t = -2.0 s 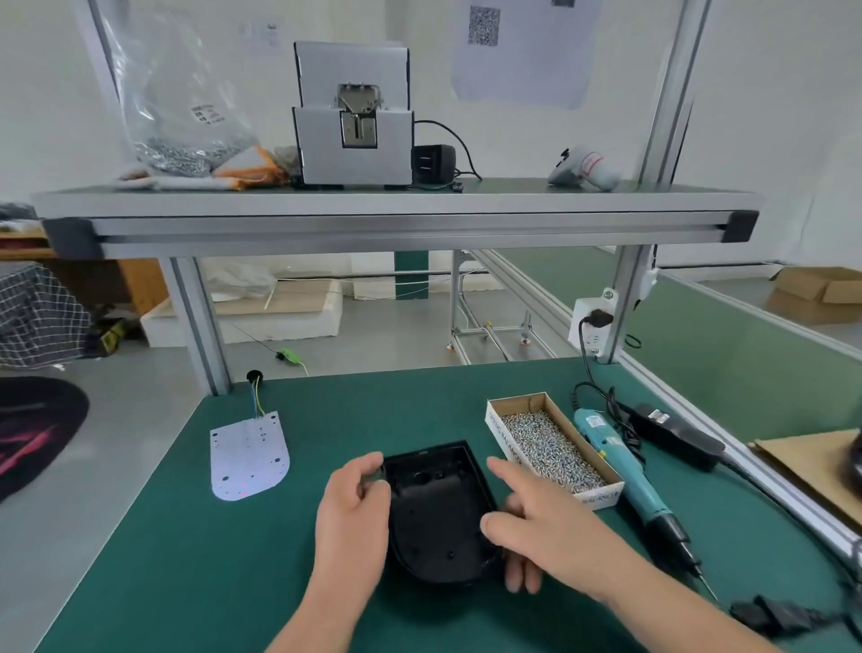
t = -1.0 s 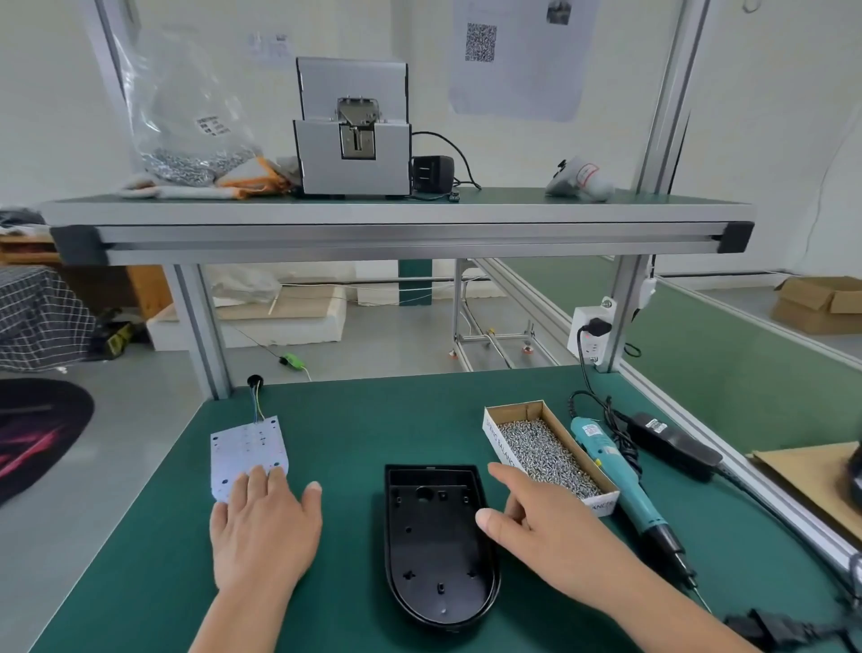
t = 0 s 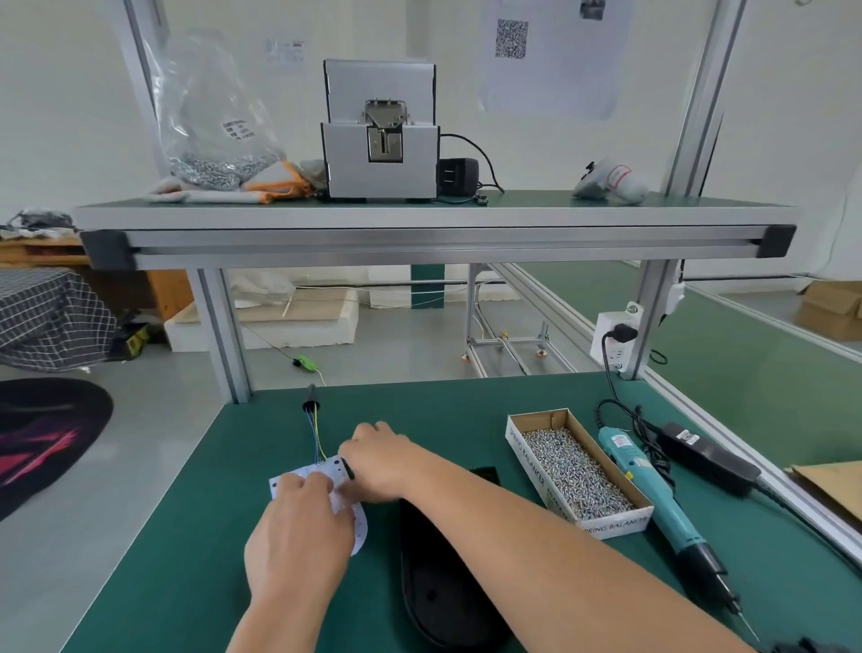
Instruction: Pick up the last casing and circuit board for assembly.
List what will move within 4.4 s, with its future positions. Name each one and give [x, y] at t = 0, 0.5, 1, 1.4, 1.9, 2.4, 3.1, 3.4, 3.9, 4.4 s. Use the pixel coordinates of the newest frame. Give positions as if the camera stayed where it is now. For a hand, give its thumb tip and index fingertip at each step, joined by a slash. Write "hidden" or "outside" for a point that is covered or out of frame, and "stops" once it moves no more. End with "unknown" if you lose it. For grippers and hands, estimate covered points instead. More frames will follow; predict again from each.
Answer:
black plastic casing: [444, 572] [444, 572] [444, 572] [444, 572] [444, 572] [444, 572] [444, 572] [444, 572] [444, 572] [512, 574]
white LED circuit board with cable: [318, 498] [326, 508] [333, 510] [344, 492] [361, 505] [368, 470] [237, 479] [283, 469] [398, 499] [425, 514]
left hand: [332, 497]/[328, 486] [338, 505]/[326, 487] [345, 499]/[318, 485] [330, 458]/[336, 452] [354, 479]/[369, 450] [346, 450]/[372, 423] [284, 423]/[308, 438] [299, 432]/[329, 425] [381, 470]/[403, 473] [408, 476]/[432, 468]
right hand: [337, 493]/[361, 471] [323, 502]/[344, 476] [348, 484]/[375, 471] [379, 411]/[378, 413] [397, 423]/[395, 403] [385, 399]/[369, 397] [477, 397]/[468, 399] [502, 376]/[489, 386] [512, 441]/[494, 456] [494, 463]/[479, 473]

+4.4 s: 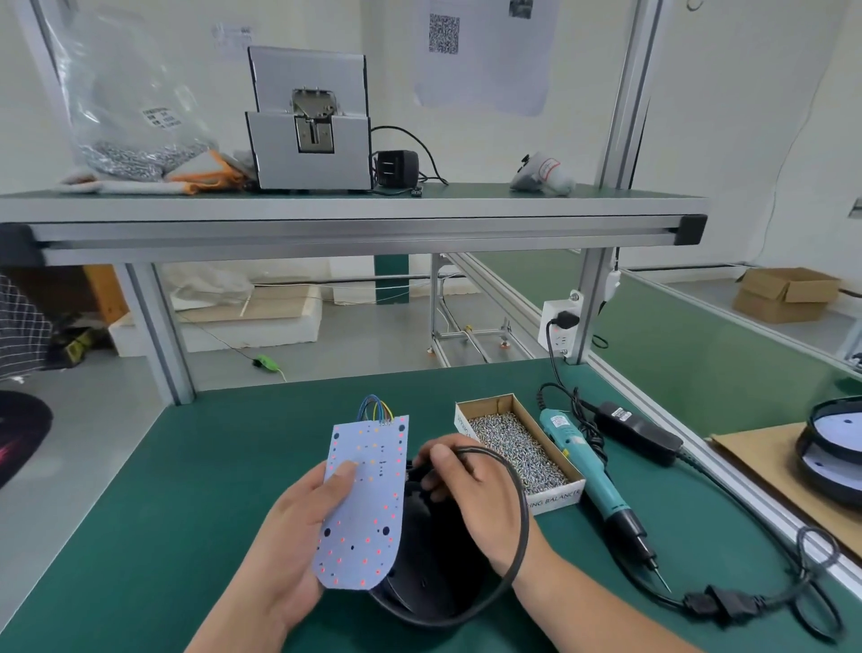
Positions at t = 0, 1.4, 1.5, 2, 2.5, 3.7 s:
black plastic casing: [431, 549] [438, 549] [437, 546] [437, 571] [439, 558] [444, 508]
white LED circuit board with cable: [364, 502] [362, 496] [361, 495] [359, 494] [378, 510] [333, 468]
left hand: [349, 467]/[375, 458] [349, 463]/[372, 450] [349, 462]/[373, 448] [354, 459]/[376, 449] [371, 466]/[393, 459] [300, 447]/[333, 437]
right hand: [435, 449]/[420, 460] [429, 451]/[426, 449] [433, 448]/[429, 445] [403, 479]/[409, 466] [412, 471]/[434, 461] [465, 441]/[459, 410]

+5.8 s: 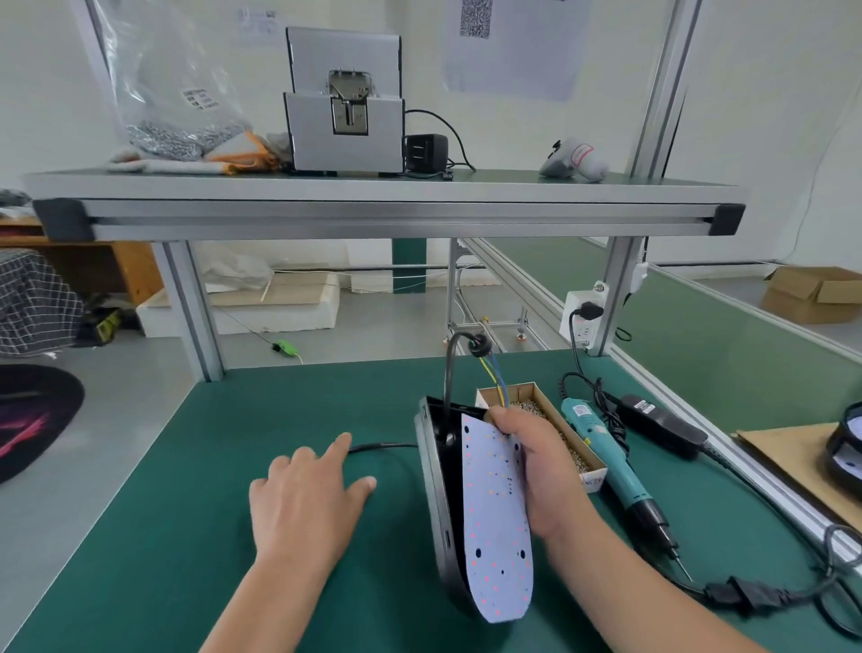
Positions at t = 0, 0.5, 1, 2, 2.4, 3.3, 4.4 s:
black plastic casing: [451, 505] [420, 550] [419, 520] [465, 474] [413, 512] [406, 525] [408, 505]
white LED circuit board with cable: [496, 516] [474, 557] [468, 534] [506, 490] [464, 530] [473, 551] [481, 572]
left hand: [372, 464]/[342, 424] [414, 497]/[432, 530] [409, 487]/[434, 451] [342, 437]/[359, 440] [340, 415]/[342, 412] [385, 478]/[362, 426] [381, 456]/[382, 431]
right hand: [486, 420]/[493, 434] [438, 449]/[438, 485] [460, 430]/[461, 458] [502, 397]/[518, 400] [466, 427]/[454, 414] [464, 431]/[449, 412] [420, 435]/[430, 415]

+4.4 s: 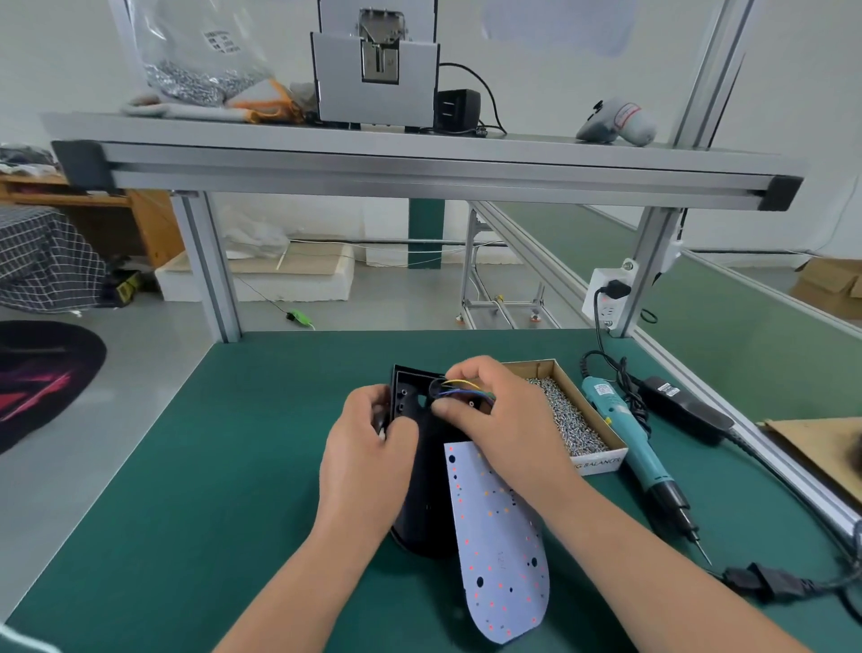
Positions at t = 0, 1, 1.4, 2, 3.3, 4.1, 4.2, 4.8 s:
black plastic casing: [426, 471] [443, 436] [442, 429] [446, 426] [453, 459] [461, 475] [462, 474] [487, 468]
white LED circuit board with cable: [497, 541] [493, 541] [490, 544] [487, 550] [451, 461] [459, 476] [459, 475] [481, 469]
left hand: [400, 421]/[401, 398] [431, 414]/[432, 371] [426, 415]/[432, 375] [434, 408]/[439, 372] [430, 424]/[413, 392] [438, 423]/[433, 400] [429, 408]/[432, 394] [356, 409]/[366, 385]
right hand: [439, 404]/[450, 384] [455, 394]/[448, 381] [455, 395]/[453, 395] [442, 408]/[451, 417] [481, 402]/[490, 367] [474, 410]/[477, 382] [474, 408]/[477, 381] [494, 404]/[493, 381]

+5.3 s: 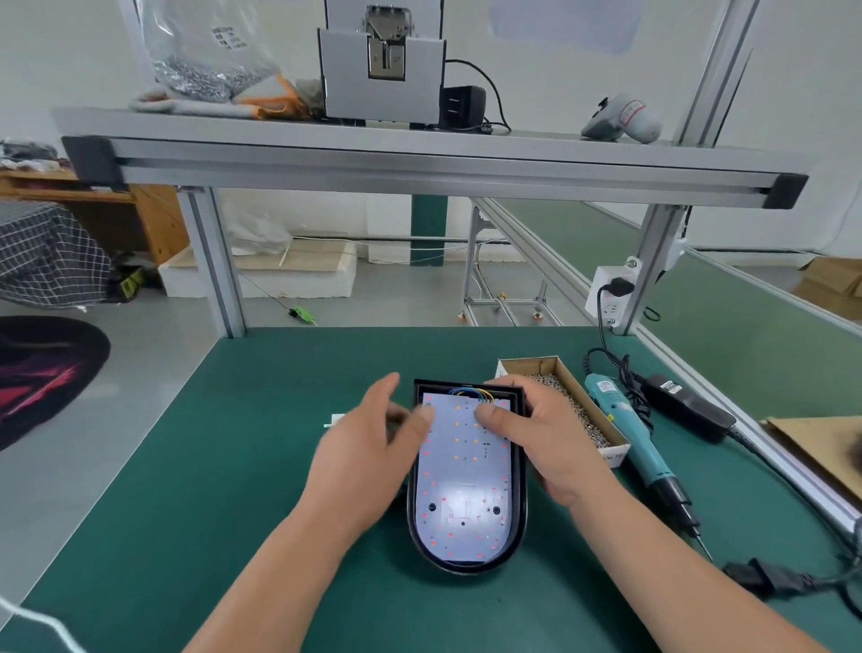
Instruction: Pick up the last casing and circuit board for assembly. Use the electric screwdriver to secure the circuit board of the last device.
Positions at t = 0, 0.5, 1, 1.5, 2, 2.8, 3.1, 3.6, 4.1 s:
teal electric screwdriver: [642, 450] [642, 450] [642, 450] [642, 450] [646, 447] [674, 394] [677, 389] [702, 380] [699, 387]
left hand: [426, 409]/[408, 377] [441, 442]/[435, 420] [434, 433]/[435, 415] [436, 438]/[439, 420] [427, 439]/[384, 394] [566, 422]/[568, 432] [586, 438]/[585, 440] [578, 414]/[577, 424] [497, 411]/[512, 410]
right hand: [477, 409]/[478, 393] [476, 416]/[475, 405] [477, 442]/[451, 431] [511, 408]/[479, 384] [640, 429]/[650, 412] [656, 386]/[647, 396] [665, 381]/[644, 382] [689, 364]/[670, 365] [677, 347]/[664, 367]

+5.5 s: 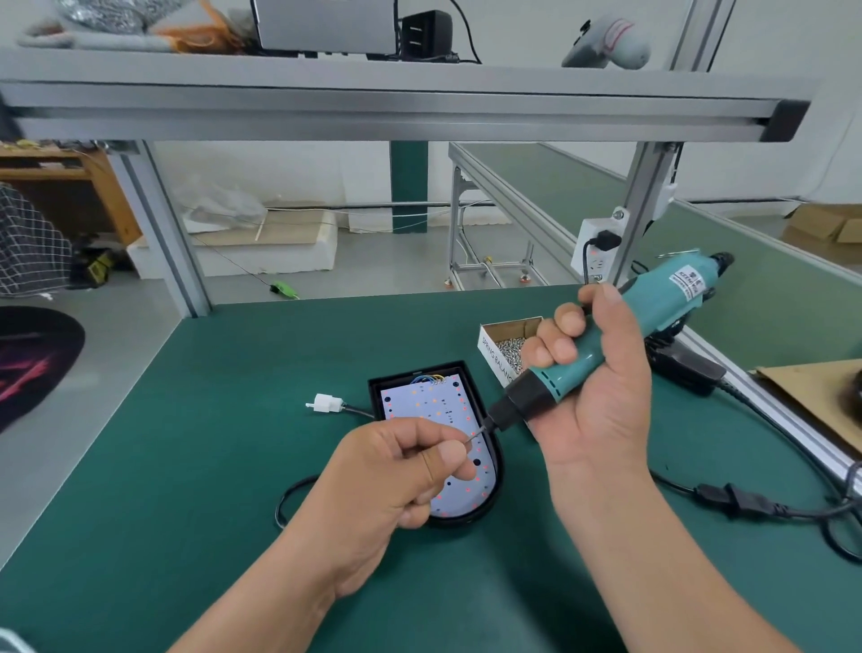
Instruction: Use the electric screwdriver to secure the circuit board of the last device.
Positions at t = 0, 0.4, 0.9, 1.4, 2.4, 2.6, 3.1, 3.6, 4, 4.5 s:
teal electric screwdriver: [609, 337] [607, 335] [594, 339] [584, 349] [594, 350] [599, 347] [597, 348] [594, 347] [595, 348] [576, 351]
left hand: [457, 454]/[461, 460] [453, 450]/[459, 453] [447, 444]/[455, 442] [379, 401]/[383, 412] [438, 437]/[459, 439] [448, 451]/[466, 437] [451, 454]/[469, 441] [451, 456]/[464, 440] [452, 457]/[465, 443] [433, 447]/[452, 437]
right hand: [587, 290]/[584, 302] [578, 292]/[579, 304] [566, 294]/[563, 308] [559, 306]/[561, 318] [579, 298]/[579, 309] [585, 296]/[582, 309] [576, 300]/[574, 311] [571, 302]/[572, 314] [569, 303]/[571, 313] [555, 302]/[555, 317]

